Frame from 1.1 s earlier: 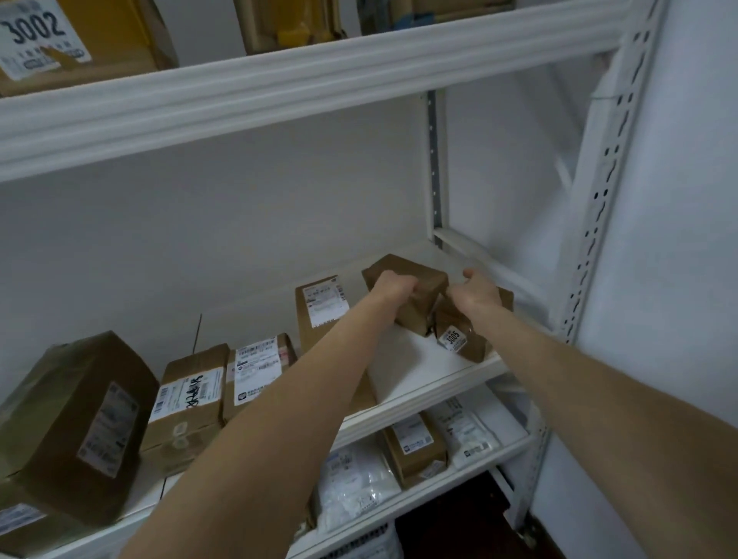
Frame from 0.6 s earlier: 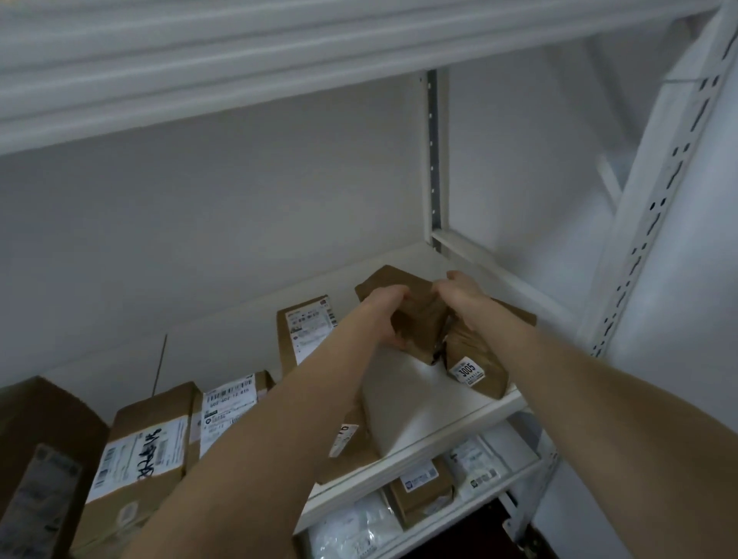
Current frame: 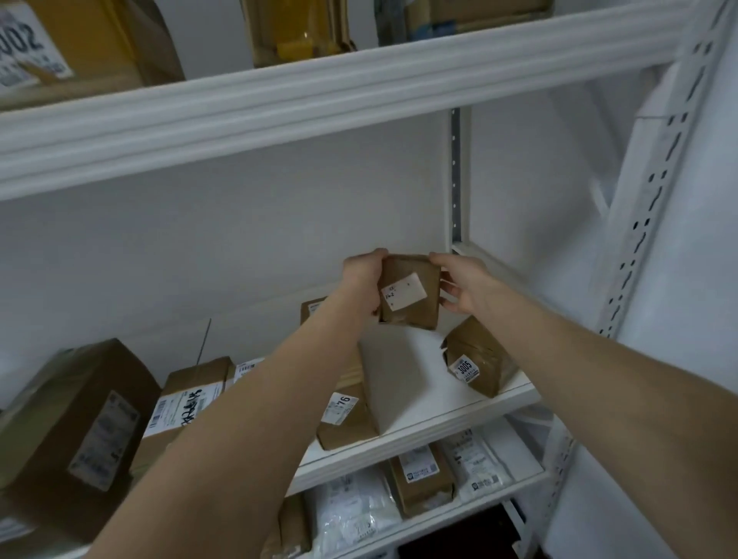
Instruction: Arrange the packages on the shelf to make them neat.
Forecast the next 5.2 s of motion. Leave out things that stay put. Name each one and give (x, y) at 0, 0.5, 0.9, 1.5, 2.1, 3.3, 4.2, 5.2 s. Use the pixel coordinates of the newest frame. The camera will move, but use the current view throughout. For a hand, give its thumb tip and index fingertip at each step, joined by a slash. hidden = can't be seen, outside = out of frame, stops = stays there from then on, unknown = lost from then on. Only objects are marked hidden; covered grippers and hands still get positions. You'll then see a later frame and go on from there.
brown cardboard box with tilted white sticker: (409, 290) (438, 289) (447, 289) (428, 347) (442, 356) (441, 343) stops
small cardboard box labeled 3005: (481, 354) (481, 354) (481, 354) (481, 354) (481, 354) (486, 332) (472, 283) (495, 335)
left hand: (390, 254)/(390, 263) (396, 230)/(390, 252) (410, 228)/(388, 248) (410, 301)/(393, 302) (465, 332)/(442, 336) (484, 316)/(485, 318) (468, 268)/(462, 237) (486, 334)/(490, 324)
right hand: (422, 259)/(429, 263) (440, 234)/(443, 253) (448, 229)/(446, 244) (435, 321)/(435, 315) (457, 342)/(451, 333) (486, 310)/(488, 332) (487, 286)/(487, 289) (514, 320)/(503, 316)

